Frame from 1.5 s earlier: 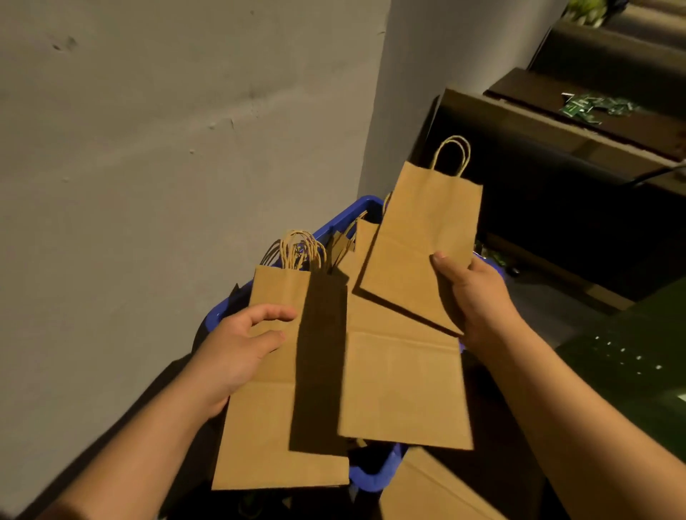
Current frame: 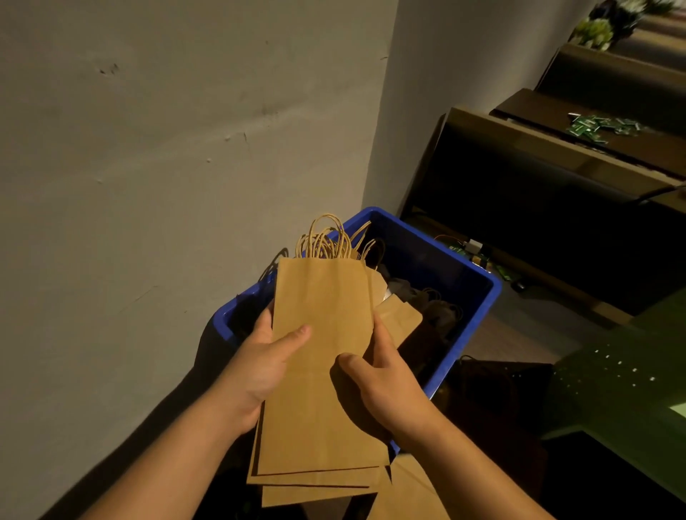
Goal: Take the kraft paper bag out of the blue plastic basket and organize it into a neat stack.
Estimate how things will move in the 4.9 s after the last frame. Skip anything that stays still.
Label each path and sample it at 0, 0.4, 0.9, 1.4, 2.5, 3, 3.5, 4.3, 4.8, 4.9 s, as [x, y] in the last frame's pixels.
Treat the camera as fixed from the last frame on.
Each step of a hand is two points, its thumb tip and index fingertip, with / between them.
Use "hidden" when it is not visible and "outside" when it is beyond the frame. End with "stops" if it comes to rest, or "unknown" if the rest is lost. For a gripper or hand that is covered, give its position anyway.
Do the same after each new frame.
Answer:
stack of kraft paper bags: [319, 377] [302, 373] [297, 369] [289, 371] [291, 370] [294, 370] [297, 364] [308, 374] [316, 372] [313, 371]
small bunch of kraft paper bags: [397, 319] [397, 319] [397, 319] [371, 322] [374, 310] [406, 268] [394, 301] [327, 351] [309, 360] [305, 358]
left hand: [309, 326]/[298, 301] [293, 334]/[284, 309] [291, 333]/[282, 305] [284, 335]/[276, 305] [283, 332]/[278, 307] [285, 324]/[251, 269] [287, 317]/[299, 293] [289, 319]/[279, 284] [305, 325]/[290, 306] [302, 327]/[291, 306]
right hand: [331, 351]/[369, 298] [359, 313]/[360, 308] [367, 331]/[385, 339] [367, 348]/[373, 353] [378, 325]/[402, 327] [424, 269]/[428, 257] [416, 292]/[413, 280] [358, 325]/[364, 304] [335, 340]/[372, 296] [332, 342]/[369, 296]

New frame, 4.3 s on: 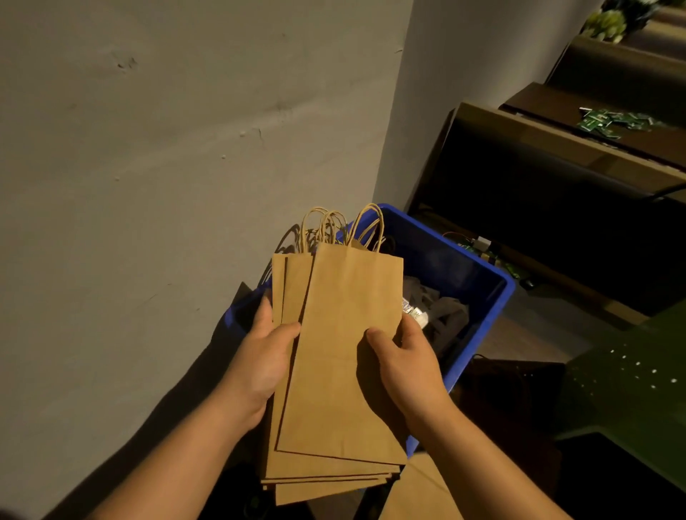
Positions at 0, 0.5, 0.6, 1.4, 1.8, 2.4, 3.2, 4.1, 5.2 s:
stack of kraft paper bags: [322, 373] [330, 371] [326, 371] [298, 369] [298, 368] [297, 369] [306, 366] [315, 373] [336, 367]
small bunch of kraft paper bags: [346, 352] [326, 361] [322, 357] hidden hidden hidden hidden hidden hidden
thick bunch of kraft paper bags: [374, 276] [374, 276] [374, 276] [374, 276] [360, 293] [375, 299] [433, 290] [347, 362] [343, 345]
left hand: [302, 318]/[292, 283] [318, 324]/[303, 305] [316, 326]/[304, 305] [292, 329]/[287, 308] [291, 328]/[287, 306] [293, 327]/[286, 309] [296, 323]/[261, 263] [290, 301]/[281, 265] [319, 314]/[300, 291]
right hand: [372, 324]/[378, 303] [349, 340]/[385, 294] [345, 341]/[382, 294] [353, 319]/[370, 331] [352, 326]/[357, 340] [394, 298]/[395, 295] [454, 270]/[434, 272] [379, 331]/[364, 338] [353, 304]/[352, 310]

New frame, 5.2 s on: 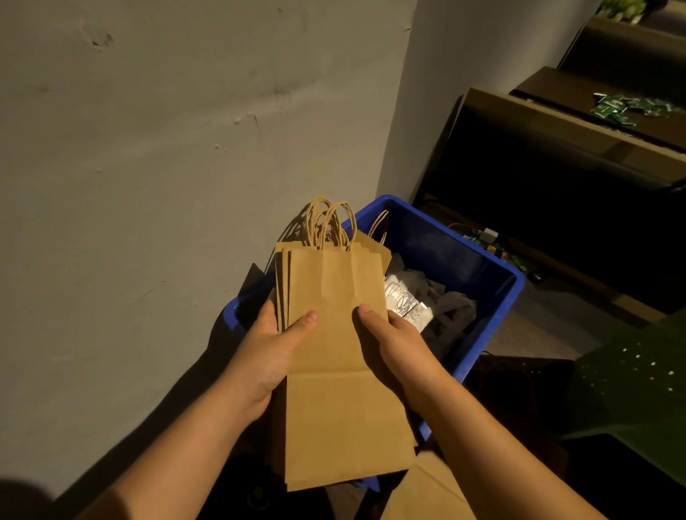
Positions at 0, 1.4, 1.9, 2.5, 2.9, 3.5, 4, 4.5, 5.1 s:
stack of kraft paper bags: [338, 368] [311, 373] [311, 373] [313, 372] [319, 373] [326, 365] [323, 369] [320, 364] [320, 374]
single kraft paper bag: hidden [372, 369] [370, 351] [426, 293] [403, 300] [328, 357] hidden hidden hidden
single kraft paper bag: [374, 252] [374, 252] [374, 252] [374, 252] [374, 252] [374, 252] [374, 252] [362, 261] [426, 241]
left hand: [320, 313]/[301, 288] [308, 341]/[297, 309] [309, 340]/[297, 308] [306, 340]/[296, 306] [303, 322]/[270, 270] [287, 295]/[273, 269] [311, 335]/[266, 284] [307, 333]/[267, 284] [303, 340]/[300, 312]
right hand: [356, 303]/[355, 307] [354, 331]/[365, 350] [368, 348]/[364, 346] [453, 282]/[452, 284] [424, 275]/[420, 277] [351, 319]/[365, 290] [380, 270]/[380, 277] [369, 272]/[375, 277] [456, 216]/[453, 215]

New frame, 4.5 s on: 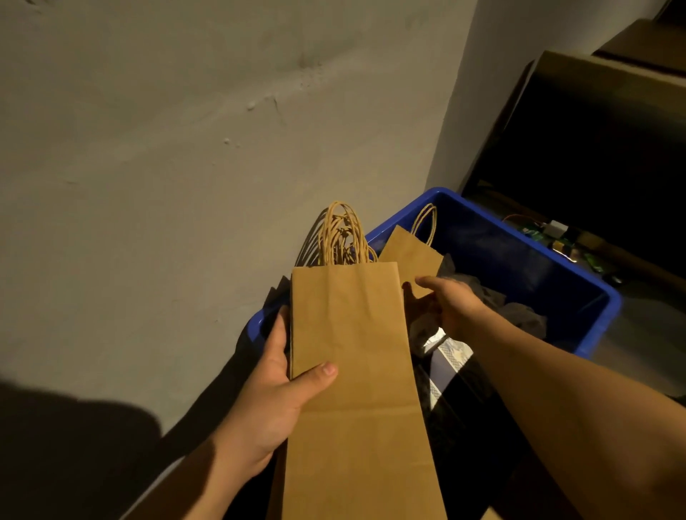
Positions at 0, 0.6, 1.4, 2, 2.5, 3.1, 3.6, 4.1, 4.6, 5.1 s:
stack of kraft paper bags: [354, 402] [354, 429] [490, 507] outside hidden hidden hidden outside outside outside
single kraft paper bag: [407, 277] [496, 263] [502, 471] hidden hidden hidden hidden hidden hidden hidden
left hand: [339, 365]/[295, 300] [333, 371]/[332, 335] [430, 313]/[411, 296] outside/[649, 400] outside unknown
right hand: [414, 280]/[420, 286] [536, 222]/[531, 220] [509, 326]/[546, 286] [669, 456]/[648, 432] outside unknown

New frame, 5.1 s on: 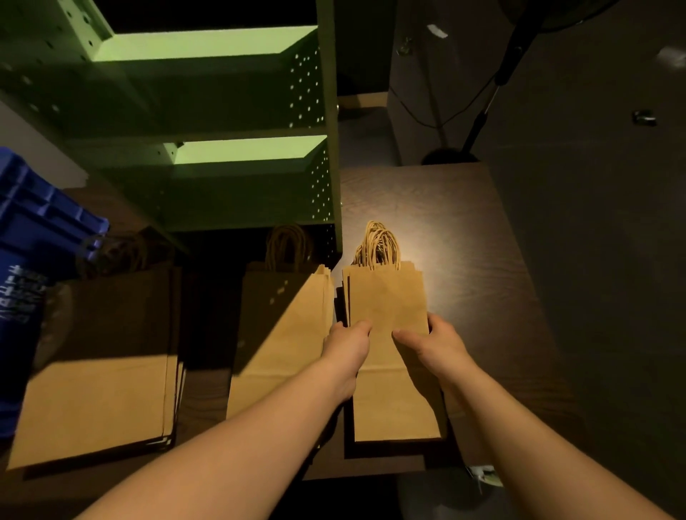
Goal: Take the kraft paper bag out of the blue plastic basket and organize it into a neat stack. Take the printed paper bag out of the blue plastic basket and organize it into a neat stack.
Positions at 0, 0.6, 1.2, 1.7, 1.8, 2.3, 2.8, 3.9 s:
stack of kraft paper bags: [392, 351] [377, 357] [103, 349] [103, 349] [103, 349] hidden hidden hidden
left hand: [371, 316]/[347, 320] [355, 314]/[335, 305] [164, 291]/[182, 289] outside outside outside outside outside
right hand: [394, 331]/[402, 320] [406, 307]/[424, 295] [205, 289]/[193, 298] outside outside outside outside outside

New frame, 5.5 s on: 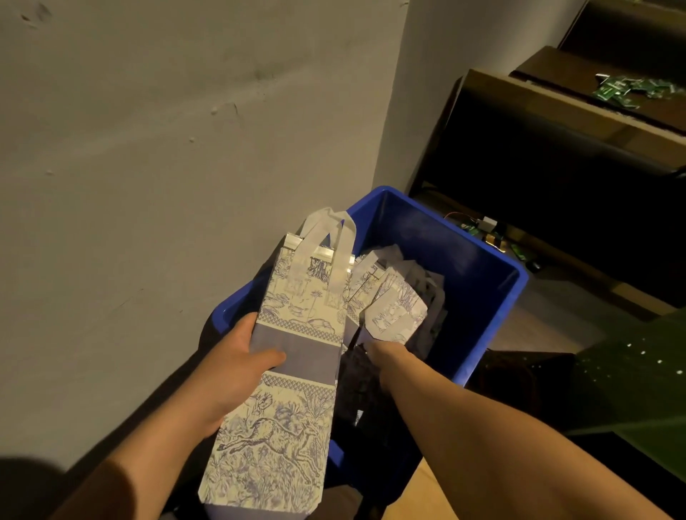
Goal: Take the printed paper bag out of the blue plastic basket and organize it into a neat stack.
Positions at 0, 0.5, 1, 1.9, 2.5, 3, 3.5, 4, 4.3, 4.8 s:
stack of blue-and-white printed bags: [292, 365] [290, 366] [291, 367] [289, 369] [288, 363] [319, 350] [339, 352] [348, 346] [352, 345] [304, 356]
bunch of blue-and-white printed bags: hidden [374, 334] [378, 332] [375, 325] [418, 297] [385, 330] [359, 343] [355, 342] [353, 341] [305, 353]
left hand: [282, 353]/[286, 325] [279, 352]/[285, 323] [282, 353]/[287, 325] [282, 352]/[286, 326] [284, 353]/[290, 322] [319, 293]/[329, 273] [313, 300]/[318, 272] [306, 292]/[318, 276] [330, 299]/[331, 285] [300, 337]/[297, 310]

